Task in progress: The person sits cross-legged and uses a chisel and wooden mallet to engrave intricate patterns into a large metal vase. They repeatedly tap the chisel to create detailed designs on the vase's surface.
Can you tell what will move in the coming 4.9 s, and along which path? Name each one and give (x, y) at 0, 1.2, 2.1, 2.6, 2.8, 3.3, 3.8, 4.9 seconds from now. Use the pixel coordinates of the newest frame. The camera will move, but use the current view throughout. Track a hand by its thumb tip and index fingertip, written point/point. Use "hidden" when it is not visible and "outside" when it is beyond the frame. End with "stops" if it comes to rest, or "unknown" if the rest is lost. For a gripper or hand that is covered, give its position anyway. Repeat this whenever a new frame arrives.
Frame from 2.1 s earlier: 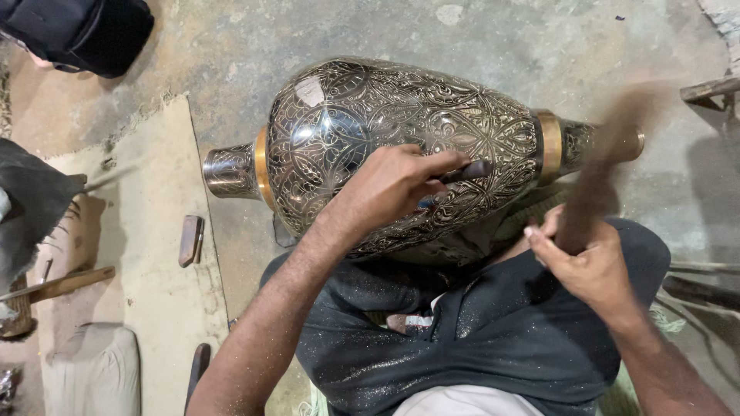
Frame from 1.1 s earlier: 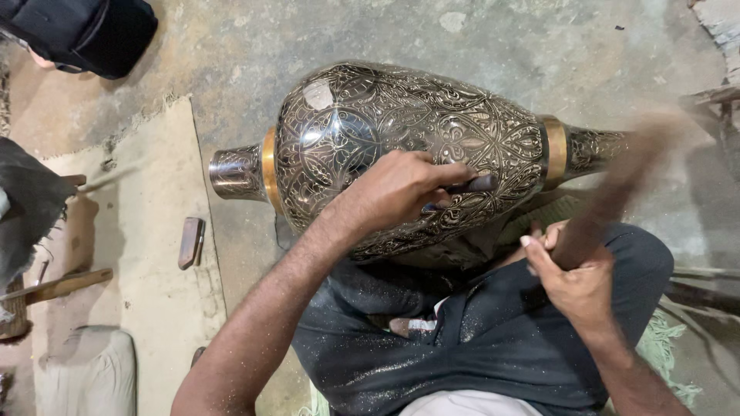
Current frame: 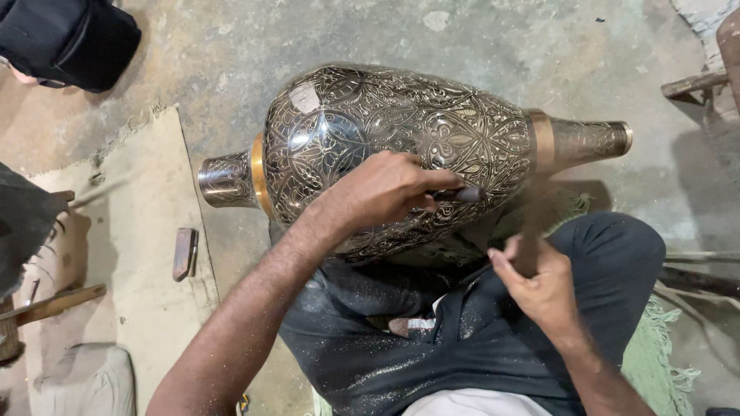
dark metal chisel: (458, 195) (448, 173) (427, 175) (424, 181) (428, 184) (431, 193) (429, 199) (464, 198)
wooden mallet stick: (534, 208) (518, 224) (504, 170) (483, 194) (484, 196) (549, 212) (479, 212) (538, 220)
left hand: (439, 208)/(462, 180) (431, 196)/(450, 160) (416, 192)/(422, 159) (417, 196)/(428, 162) (415, 195)/(432, 167) (421, 205)/(433, 177) (420, 213)/(434, 187) (452, 209)/(474, 183)
right hand: (493, 253)/(507, 261) (485, 276)/(503, 278) (531, 246)/(547, 237) (509, 262)/(517, 236) (505, 266)/(515, 242) (504, 262)/(514, 261) (491, 275)/(499, 249) (500, 274)/(510, 271)

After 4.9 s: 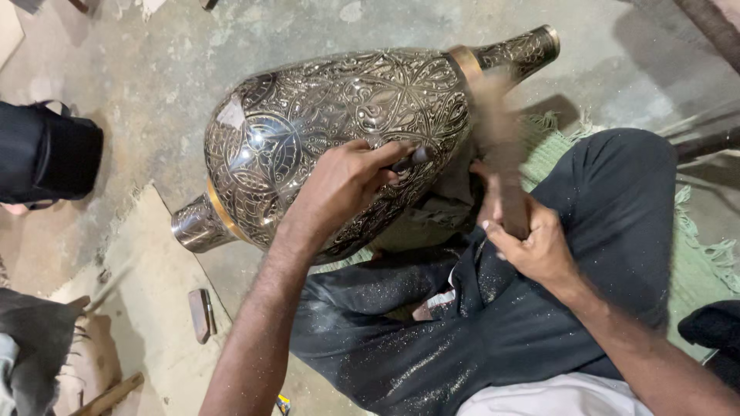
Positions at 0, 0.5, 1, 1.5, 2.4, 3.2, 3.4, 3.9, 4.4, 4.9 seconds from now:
dark metal chisel: (408, 161) (407, 163) (402, 165) (399, 168) (400, 174) (418, 142) (418, 144) (417, 148) (415, 151) (414, 153)
wooden mallet stick: (502, 158) (469, 167) (490, 173) (512, 163) (460, 175) (473, 176) (474, 171) (496, 164) (537, 155) (488, 157)
left hand: (402, 176)/(412, 143) (390, 181)/(402, 149) (391, 178)/(400, 149) (392, 185)/(395, 152) (387, 190)/(398, 162) (410, 160)/(417, 127) (412, 160)/(420, 125) (409, 164)/(419, 130) (408, 166)/(416, 132) (404, 168)/(412, 135)
right hand: (487, 225)/(496, 218) (497, 224)/(498, 202) (482, 224)/(489, 219) (492, 209)/(501, 200) (492, 217)/(490, 187) (487, 230)/(493, 202) (493, 224)/(501, 197) (497, 217)/(501, 199) (499, 201)/(513, 198) (497, 209)/(505, 204)

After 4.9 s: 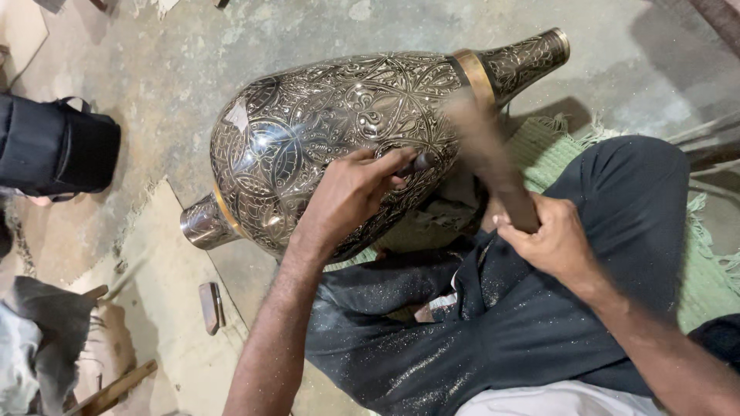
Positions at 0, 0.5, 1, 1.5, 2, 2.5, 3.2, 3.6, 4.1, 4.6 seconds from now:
dark metal chisel: (414, 165) (410, 172) (414, 175) (415, 178) (413, 183) (414, 190) (415, 192) (279, 119) (370, 72) (386, 69)
wooden mallet stick: (493, 165) (468, 182) (534, 177) (488, 181) (473, 198) (521, 193) (477, 202) (493, 187) (508, 149) (500, 125)
left hand: (404, 180)/(412, 147) (403, 187)/(410, 158) (403, 188)/(412, 158) (394, 195)/(413, 160) (387, 198)/(408, 170) (398, 201)/(413, 177) (397, 202)/(413, 179) (310, 144)/(304, 124) (372, 98)/(368, 56) (381, 94)/(383, 53)
right hand: (501, 219)/(510, 214) (493, 237)/(499, 222) (489, 232)/(505, 234) (495, 231)/(500, 221) (485, 246)/(493, 241) (483, 233)/(503, 244) (480, 245)/(491, 238) (487, 259)/(500, 229) (511, 214)/(517, 195) (537, 175)/(532, 147)

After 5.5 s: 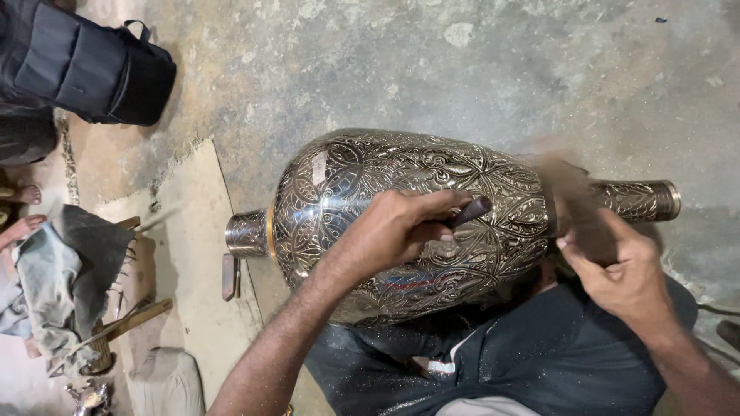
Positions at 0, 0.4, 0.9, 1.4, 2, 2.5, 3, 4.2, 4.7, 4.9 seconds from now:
dark metal chisel: (465, 215) (464, 217) (463, 216) (464, 215) (468, 220) (468, 220) (464, 226) (463, 228) (465, 234) (466, 233)
wooden mallet stick: (578, 210) (592, 215) (541, 215) (642, 192) (582, 216) (626, 202) (535, 215) (541, 224) (636, 207) (687, 222)
left hand: (448, 228)/(470, 199) (450, 232)/(466, 202) (453, 238)/(464, 202) (451, 236)/(462, 203) (454, 238)/(465, 209) (457, 239)/(467, 209) (450, 240)/(469, 214) (448, 245)/(465, 220) (446, 249)/(467, 223) (445, 254)/(465, 223)
right hand: (570, 245)/(572, 237) (568, 248)/(575, 248) (568, 254)/(570, 244) (564, 247)/(574, 244) (561, 245)/(569, 239) (560, 242)/(571, 231) (561, 252)/(562, 228) (552, 259)/(559, 240) (547, 264)/(556, 255) (557, 263)/(573, 256)

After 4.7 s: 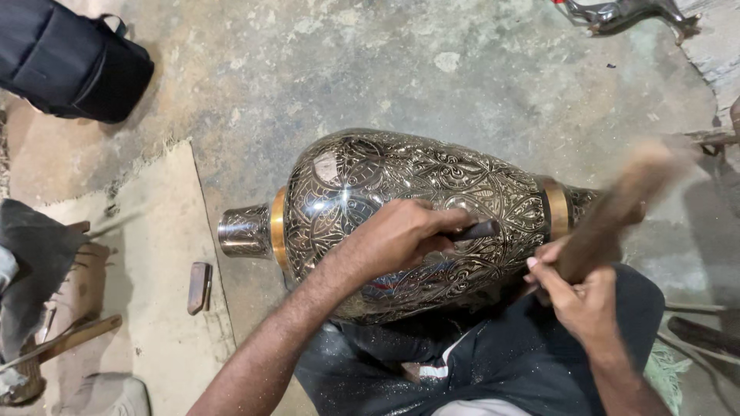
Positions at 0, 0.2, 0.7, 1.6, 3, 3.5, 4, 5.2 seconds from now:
dark metal chisel: (472, 232) (472, 231) (462, 196) (468, 208) (459, 209) (454, 209) (436, 181) (449, 193)
wooden mallet stick: (613, 214) (657, 224) (548, 232) (586, 205) (594, 200) (535, 208) (512, 202) (518, 191)
left hand: (453, 246)/(473, 222) (452, 250)/(472, 222) (453, 223)/(466, 185) (455, 229)/(473, 194) (447, 228)/(458, 199) (441, 232)/(450, 199) (429, 201)/(439, 161) (437, 216)/(446, 183)
right hand: (538, 263)/(546, 256) (550, 260)/(563, 254) (546, 293)/(556, 270) (541, 268)/(548, 248) (545, 241)/(552, 239) (549, 240)/(559, 231) (561, 252)/(552, 210) (544, 241)/(547, 210)

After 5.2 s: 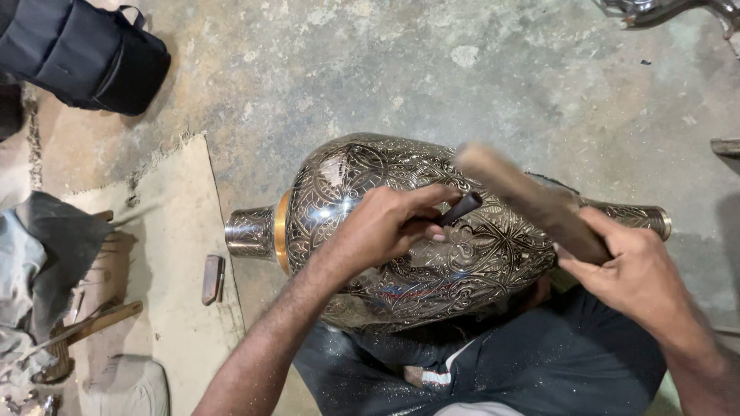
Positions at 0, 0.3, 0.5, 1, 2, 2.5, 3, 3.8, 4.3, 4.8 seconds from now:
dark metal chisel: (458, 210) (456, 215) (456, 215) (460, 228) (375, 215) (402, 206) (408, 214) (404, 218) (404, 223) (410, 233)
wooden mallet stick: (535, 205) (614, 186) (618, 190) (540, 237) (644, 246) (550, 178) (518, 166) (491, 168) (467, 145) (461, 196)
left hand: (444, 234)/(456, 199) (444, 240)/(455, 206) (442, 239)/(457, 203) (442, 246)/(464, 216) (388, 232)/(365, 202) (416, 226)/(392, 193) (409, 228)/(394, 198) (409, 228)/(398, 207) (409, 235)/(396, 209) (413, 239)/(405, 217)
right hand: (561, 260)/(566, 227) (554, 259)/(563, 250) (555, 263)/(563, 253) (547, 289)/(557, 257) (611, 303)/(622, 277) (596, 238)/(611, 210) (616, 183)/(611, 166) (600, 168)/(598, 145) (578, 182)/(562, 146) (573, 177)/(563, 154)

